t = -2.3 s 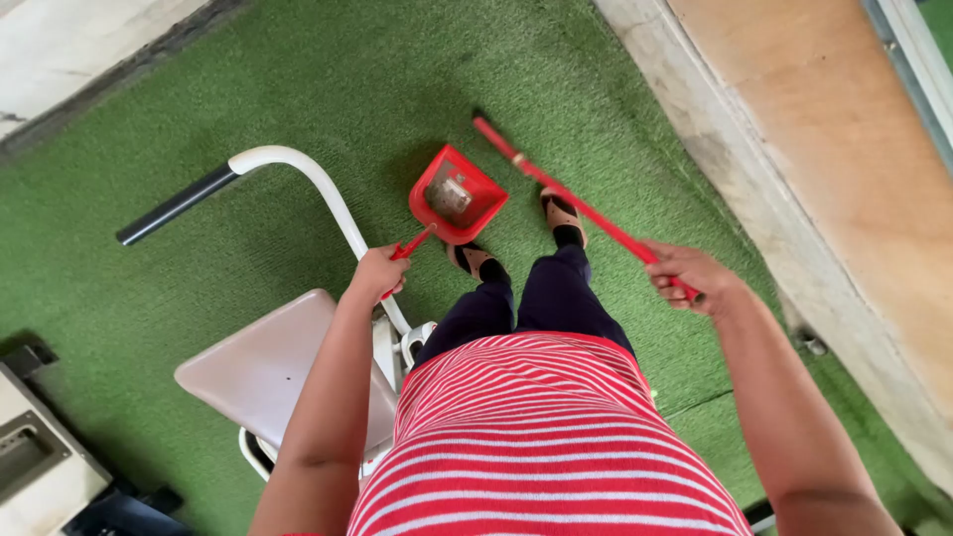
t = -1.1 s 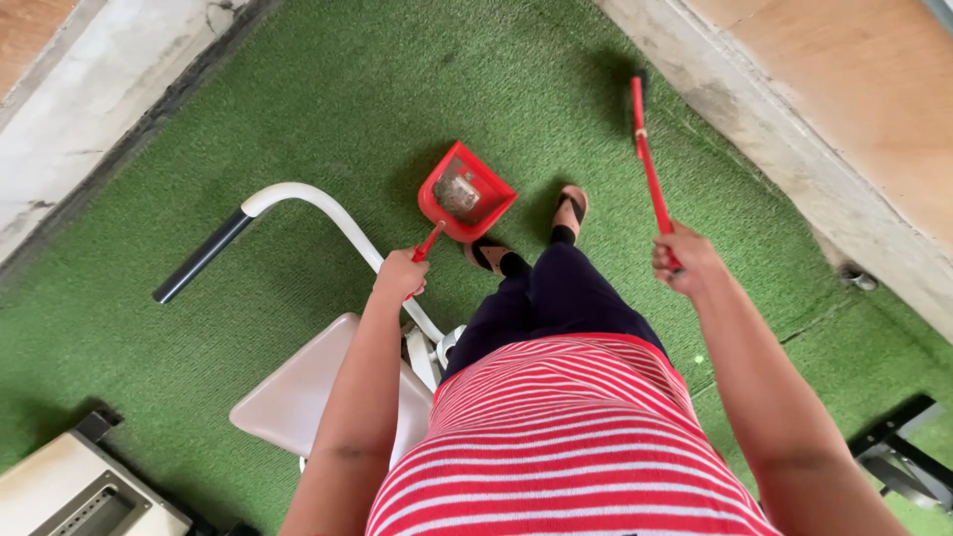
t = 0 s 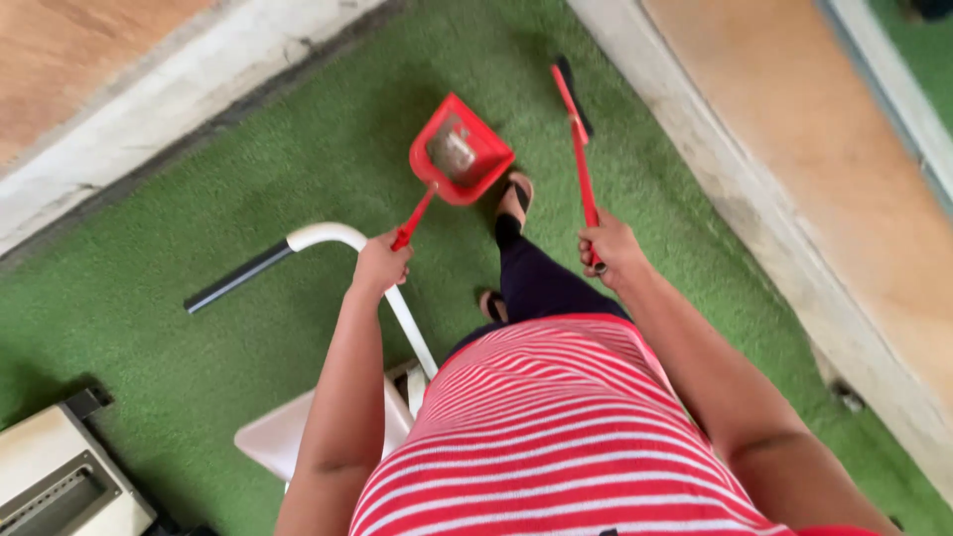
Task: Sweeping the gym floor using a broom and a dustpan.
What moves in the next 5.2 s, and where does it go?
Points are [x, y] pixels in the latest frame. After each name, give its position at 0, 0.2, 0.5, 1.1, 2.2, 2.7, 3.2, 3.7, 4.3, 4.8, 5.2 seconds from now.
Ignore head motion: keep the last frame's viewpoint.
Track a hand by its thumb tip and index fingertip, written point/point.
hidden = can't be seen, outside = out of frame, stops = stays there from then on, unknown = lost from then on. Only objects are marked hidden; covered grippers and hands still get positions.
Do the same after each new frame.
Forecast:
red long-handled dustpan: [457, 156] [448, 134] [439, 118] [427, 114] [373, 69] [356, 66] [295, 76] [274, 71] [293, 74] [301, 104] [350, 173]
red broom with black bristles: [581, 161] [592, 118] [498, 131] [542, 56] [561, 187] [399, 111] [411, 49] [337, 68] [341, 30] outside [210, 32]
left hand: [408, 249]/[406, 234] [399, 210]/[396, 198] [402, 175]/[404, 176] [376, 173]/[376, 181] [327, 120]/[326, 124] [303, 117]/[302, 122] [257, 145]/[262, 146] [250, 145]/[258, 139] [302, 136]/[309, 139] [339, 184]/[340, 181] [408, 227]/[406, 229]
right hand: [578, 233]/[581, 216] [584, 175]/[589, 167] [511, 194]/[508, 172] [539, 154]/[552, 125] [547, 210]/[548, 211] [432, 184]/[448, 169] [397, 134]/[414, 109] [379, 122]/[386, 94] [396, 76]/[381, 55] outside [275, 17]/[255, 8]

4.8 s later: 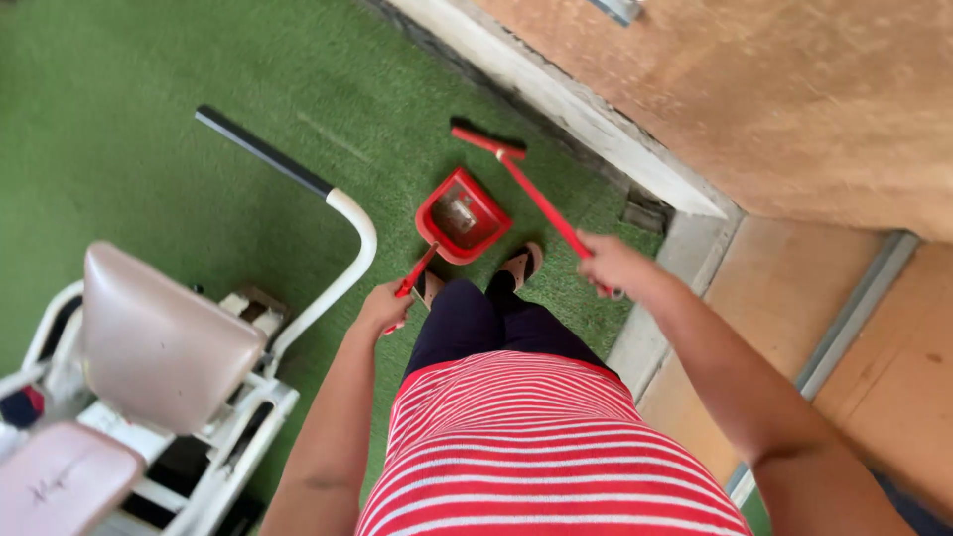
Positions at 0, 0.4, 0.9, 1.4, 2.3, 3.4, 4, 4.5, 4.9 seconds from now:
red long-handled dustpan: [459, 222] [423, 279] [408, 316] [380, 386] [357, 453] [360, 496] [367, 495] [355, 463] [361, 340]
red broom with black bristles: [533, 194] [478, 141] [453, 320] [387, 231] [377, 367] [322, 441] [377, 505] [372, 430] [362, 214]
left hand: [409, 298]/[412, 285] [406, 363]/[403, 350] [413, 377]/[415, 372] [404, 464]/[404, 454] [395, 516]/[397, 507] outside/[409, 530] [405, 530]/[410, 527] [401, 515]/[399, 503] [402, 394]/[404, 390]
right hand: [581, 272]/[578, 228] [516, 206]/[516, 167] [521, 337]/[512, 306] [425, 268]/[427, 242] [434, 383]/[428, 346] [388, 447]/[369, 422] [427, 500]/[408, 476] [445, 430]/[426, 395] [419, 215]/[405, 182]

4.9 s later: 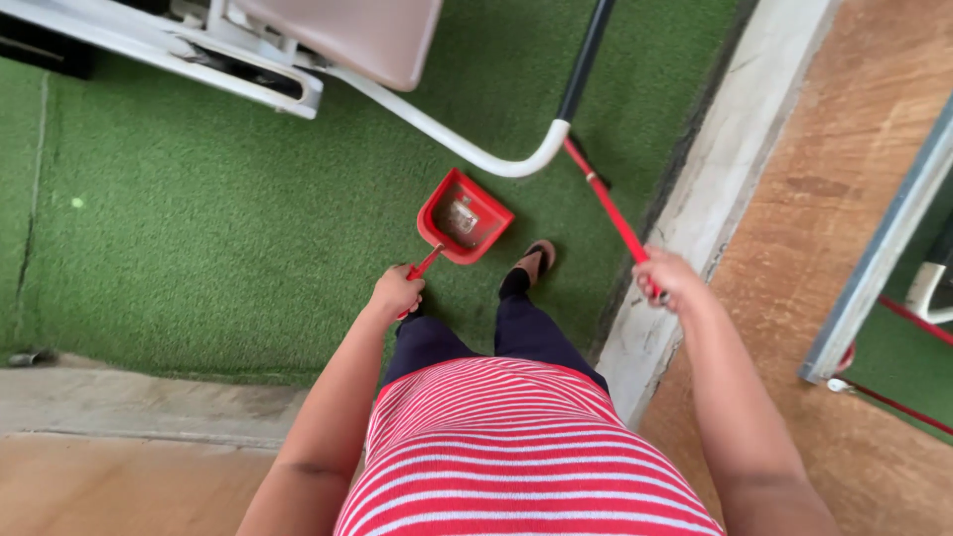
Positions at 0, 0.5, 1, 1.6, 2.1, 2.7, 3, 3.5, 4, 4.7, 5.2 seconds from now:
red long-handled dustpan: [460, 220] [550, 208] [574, 203] [603, 200] [620, 199] [715, 94] [697, 69] [694, 13] [702, 19] [749, 23] [754, 22]
red broom with black bristles: [609, 207] [650, 185] [665, 223] [675, 221] [661, 236] [794, 111] [784, 59] outside [726, 45] [813, 93] [781, 78]
left hand: [421, 281]/[418, 278] [515, 255]/[513, 253] [533, 256]/[532, 246] [570, 250]/[564, 248] [579, 244]/[575, 234] [658, 169]/[656, 163] [667, 125]/[666, 128] [669, 71]/[665, 77] [669, 60]/[663, 65] [701, 34]/[688, 38] [710, 28]/[696, 33]
right hand: [637, 271]/[648, 242] [640, 255]/[654, 229] [716, 309]/[709, 274] [657, 293]/[670, 271] [680, 338]/[681, 301] [763, 235]/[784, 197] [782, 162]/[791, 129] outside [749, 122]/[740, 106] [772, 131]/[772, 133] [802, 147]/[777, 152]

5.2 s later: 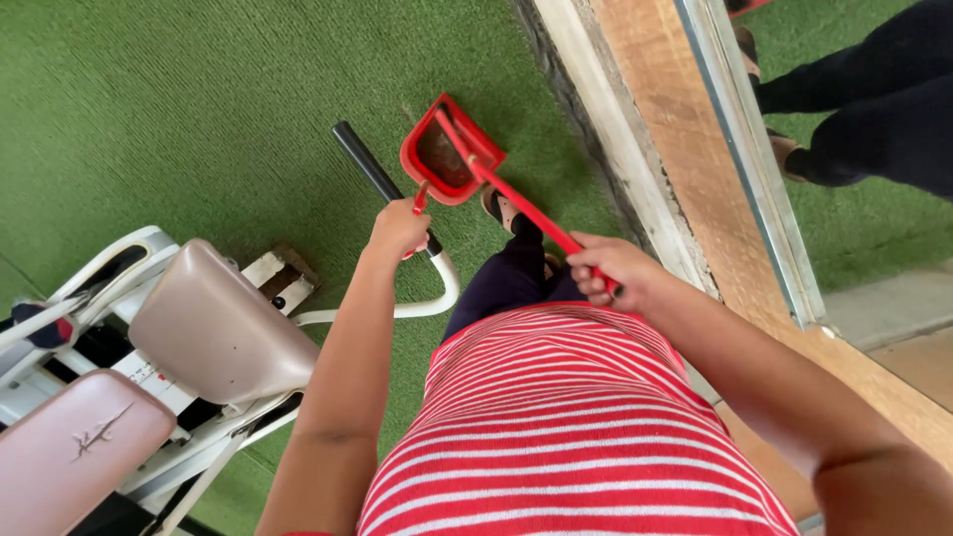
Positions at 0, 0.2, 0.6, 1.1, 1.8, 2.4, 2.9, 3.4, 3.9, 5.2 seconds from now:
red long-handled dustpan: [448, 155] [443, 151] [436, 144] [399, 76] outside outside outside outside outside outside
red broom with black bristles: [509, 194] [549, 179] [486, 180] [471, 102] [345, 8] outside outside outside outside outside
left hand: [423, 218]/[420, 224] [417, 227]/[420, 220] [415, 220]/[413, 211] [345, 169]/[351, 167] [264, 32]/[270, 52] [134, 7]/[145, 19] outside outside outside outside
right hand: [574, 261]/[574, 233] [587, 259]/[594, 231] [489, 248]/[498, 238] [513, 206]/[526, 160] [369, 82]/[374, 74] outside outside outside outside outside

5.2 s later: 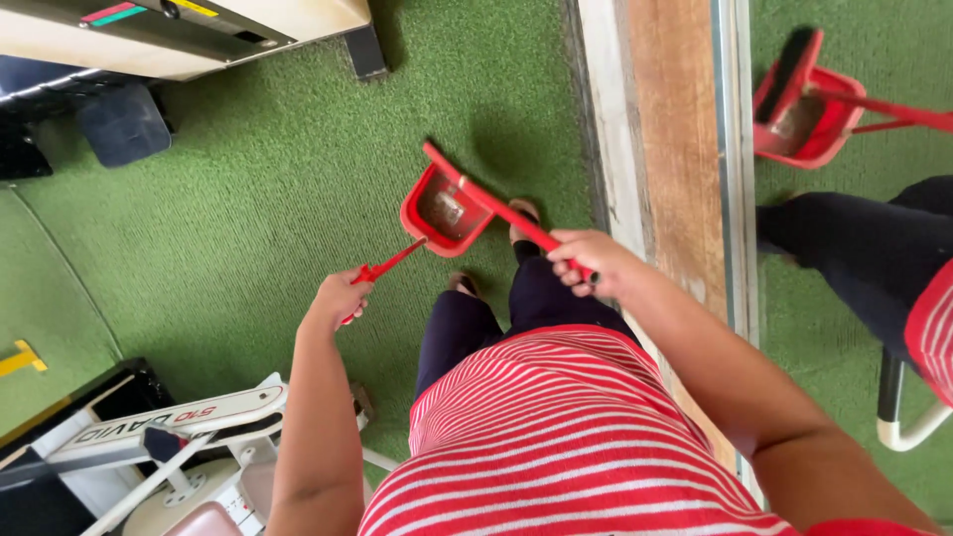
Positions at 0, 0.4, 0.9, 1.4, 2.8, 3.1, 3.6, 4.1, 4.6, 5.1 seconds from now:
red long-handled dustpan: [444, 213] [412, 154] [379, 156] [383, 173] [351, 284] [324, 309] [310, 305] [271, 299] [258, 304] [247, 327]
red broom with black bristles: [502, 210] [539, 70] [395, 211] [521, 319] [398, 447] [369, 415] [269, 377] [288, 458] [209, 323] [114, 414]
left hand: [369, 285]/[373, 279] [334, 223]/[338, 221] [319, 183]/[317, 189] [284, 184]/[301, 165] [245, 253]/[270, 237] [248, 277]/[273, 267] [237, 265]/[255, 258] [200, 243]/[235, 240] [205, 257]/[229, 256] [209, 271]/[245, 271]
right hand: [552, 259]/[541, 241] [529, 154]/[549, 117] [387, 291]/[408, 260] [492, 389]/[510, 372] [357, 444]/[368, 444] [327, 404]/[331, 407] [194, 437]/[234, 417] [242, 440]/[253, 439] [114, 334]/[164, 332] outside/[17, 424]

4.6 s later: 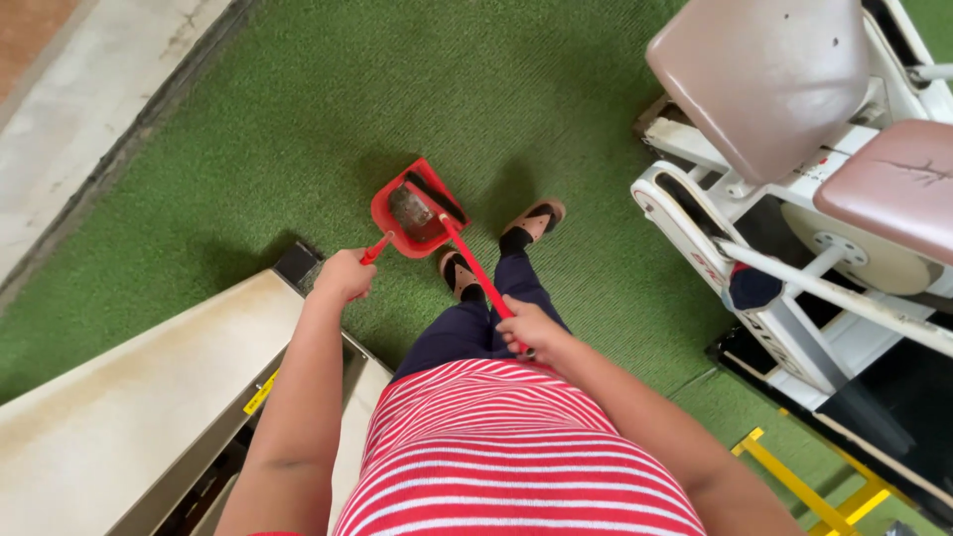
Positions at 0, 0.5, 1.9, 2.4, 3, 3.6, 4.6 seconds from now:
red long-handled dustpan: [414, 213] [462, 219] [638, 297] [712, 340] [724, 348] [710, 281] [698, 275]
red broom with black bristles: [466, 253] [625, 311] [720, 431] [737, 476] [711, 411] [763, 402] [677, 433]
left hand: [369, 271]/[375, 257] [389, 265]/[392, 241] [581, 298]/[575, 288] [669, 334]/[662, 330] [685, 344]/[675, 338] [660, 273]/[657, 258] [663, 225]/[665, 216]
right hand: [501, 328]/[505, 294] [667, 421]/[665, 391] [718, 501]/[715, 495] [721, 475]/[722, 481] [703, 490]/[689, 462] [725, 415]/[727, 417] [623, 498]/[625, 486]

